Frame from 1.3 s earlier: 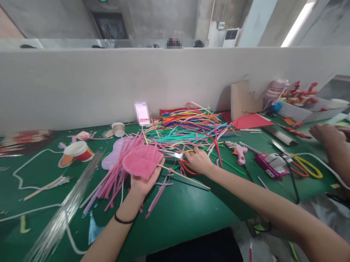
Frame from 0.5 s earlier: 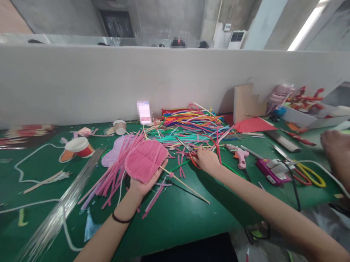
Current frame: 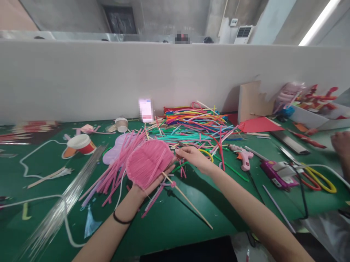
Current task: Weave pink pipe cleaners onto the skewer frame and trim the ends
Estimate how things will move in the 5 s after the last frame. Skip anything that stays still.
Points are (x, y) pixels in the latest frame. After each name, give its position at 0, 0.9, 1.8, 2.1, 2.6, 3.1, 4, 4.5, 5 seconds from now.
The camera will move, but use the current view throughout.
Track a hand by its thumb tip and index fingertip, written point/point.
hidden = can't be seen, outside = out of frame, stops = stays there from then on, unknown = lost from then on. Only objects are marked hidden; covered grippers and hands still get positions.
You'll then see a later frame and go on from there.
pink woven fan on skewer frame: (150, 164) (154, 162) (154, 161) (154, 161) (160, 157) (162, 151) (157, 146) (153, 142) (154, 143)
scissors with red and yellow handles: (194, 151) (194, 151) (194, 151) (194, 151) (194, 151) (194, 151) (203, 149) (199, 150) (197, 152)
left hand: (145, 157)/(163, 150) (142, 157)/(155, 151) (146, 159)/(160, 153) (146, 158)/(159, 153) (145, 154)/(159, 149) (154, 154)/(159, 149) (150, 153)/(151, 147) (150, 151)/(147, 145) (156, 155)/(151, 146)
right hand: (175, 149)/(176, 158) (179, 154)/(181, 162) (175, 157)/(178, 159) (179, 153)/(178, 157) (182, 149)/(183, 155) (200, 140)/(200, 150) (190, 153)/(195, 152) (191, 157)/(195, 156) (187, 157)/(190, 154)

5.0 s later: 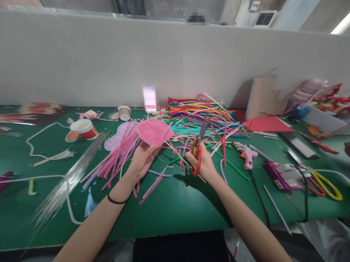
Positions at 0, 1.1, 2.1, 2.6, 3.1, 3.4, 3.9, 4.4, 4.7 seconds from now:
pink woven fan on skewer frame: (155, 133) (153, 130) (155, 131) (152, 130) (154, 129) (154, 130) (147, 135) (145, 134) (140, 132)
scissors with red and yellow handles: (199, 146) (179, 161) (172, 163) (172, 164) (172, 166) (171, 166) (167, 168) (168, 165) (168, 162)
left hand: (157, 146)/(152, 136) (155, 146)/(149, 136) (152, 144)/(148, 140) (149, 143)/(145, 142) (148, 140)/(148, 140) (138, 137)/(148, 136) (131, 135)/(144, 131) (130, 135)/(144, 131) (126, 134)/(141, 130)
right hand: (188, 150)/(191, 147) (173, 168)/(181, 165) (167, 172)/(175, 164) (166, 173)/(177, 168) (164, 175)/(174, 170) (164, 175)/(174, 171) (166, 178)/(175, 171) (172, 170)/(177, 168) (176, 165)/(179, 165)

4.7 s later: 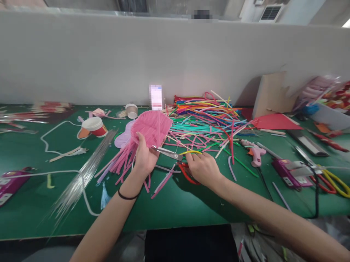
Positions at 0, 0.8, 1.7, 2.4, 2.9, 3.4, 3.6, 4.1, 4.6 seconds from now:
pink woven fan on skewer frame: (151, 129) (144, 128) (149, 131) (157, 135) (164, 133) (160, 138) (162, 138) (169, 142) (155, 136)
scissors with red and yellow handles: (179, 158) (182, 160) (209, 139) stops
short pink pipe cleaner piece: (159, 121) (156, 123) (159, 122) (167, 122) (173, 121) (163, 128) (164, 129) (175, 135) (198, 127)
left hand: (139, 131)/(152, 127) (130, 130)/(143, 124) (138, 133)/(148, 127) (168, 149)/(174, 158) (169, 149)/(171, 145) (165, 146)/(169, 140) (169, 148)/(171, 143) (177, 152)/(176, 146) (159, 141)/(161, 133)
right hand: (186, 161)/(189, 162) (179, 164)/(189, 163) (189, 145)/(186, 147) (178, 151)/(177, 151) (182, 148)/(180, 151) (185, 146)/(182, 150) (185, 146)/(185, 151) (189, 143)/(188, 140) (202, 137)/(203, 133)

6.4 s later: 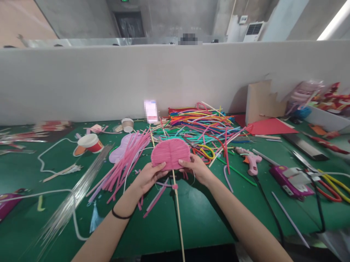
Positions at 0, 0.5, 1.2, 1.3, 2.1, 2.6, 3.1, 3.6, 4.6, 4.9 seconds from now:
pink woven fan on skewer frame: (171, 156) (174, 152) (169, 162) (169, 162) (175, 160) stops
long pink pipe cleaner: hidden hidden hidden hidden hidden (118, 145) (140, 143) (175, 156) (223, 159) (211, 163)
left hand: (168, 164)/(169, 160) (160, 157)/(159, 164) (165, 162)/(167, 159) (164, 162)/(166, 159) unknown
right hand: (179, 162)/(179, 158) (181, 158)/(181, 156) (177, 159)/(174, 160) (177, 157)/(174, 160) (185, 154)/(186, 153) (185, 155)/(189, 149) (178, 159)/(182, 146) (205, 144)/(200, 146) (214, 160)/(209, 163) (206, 164)/(202, 166)

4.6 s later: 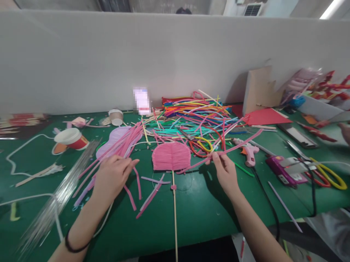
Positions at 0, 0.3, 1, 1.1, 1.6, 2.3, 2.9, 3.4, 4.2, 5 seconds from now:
long pink pipe cleaner: (223, 153) (210, 157) (200, 165) (191, 171) (177, 158) (176, 158) (178, 156) (174, 152) (165, 157) (159, 155)
left hand: (139, 164)/(134, 169) (156, 176)/(157, 173) (158, 172)/(161, 176) (158, 170)/(160, 174) (164, 166)/(164, 167) (170, 168)/(168, 170) (164, 163)/(167, 162) (166, 160)/(167, 160) (168, 161)/(167, 160) (165, 160)/(165, 159)
right hand: (214, 154)/(208, 157) (205, 158)/(200, 160) (193, 169)/(188, 170) (188, 171)/(182, 173) (174, 167)/(172, 170) (172, 168)/(171, 169) (170, 168)/(169, 167) (171, 164)/(170, 166) (168, 164)/(168, 162) (175, 160)/(174, 160)

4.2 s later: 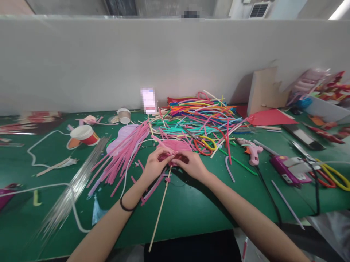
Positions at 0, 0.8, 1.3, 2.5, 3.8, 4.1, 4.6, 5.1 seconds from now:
pink woven fan on skewer frame: (174, 151) (173, 153) (174, 151) (169, 146) (166, 142) (167, 143) (168, 143) (172, 144)
long pink pipe cleaner: (171, 153) (165, 151) (156, 151) (147, 156) (147, 161) (148, 163) (148, 165) (150, 168)
left hand: (174, 156)/(173, 156) (171, 156)/(171, 155) (159, 151)/(157, 152) (161, 151)/(161, 149) (166, 154)/(163, 147) (168, 155)/(165, 149) (169, 154)/(166, 145) (173, 156)/(168, 144)
right hand: (173, 159)/(174, 158) (180, 156)/(179, 156) (190, 163)/(189, 165) (188, 163)/(188, 164) (188, 151)/(190, 147) (190, 149)/(191, 147) (190, 147)/(189, 145) (181, 152)/(182, 152)

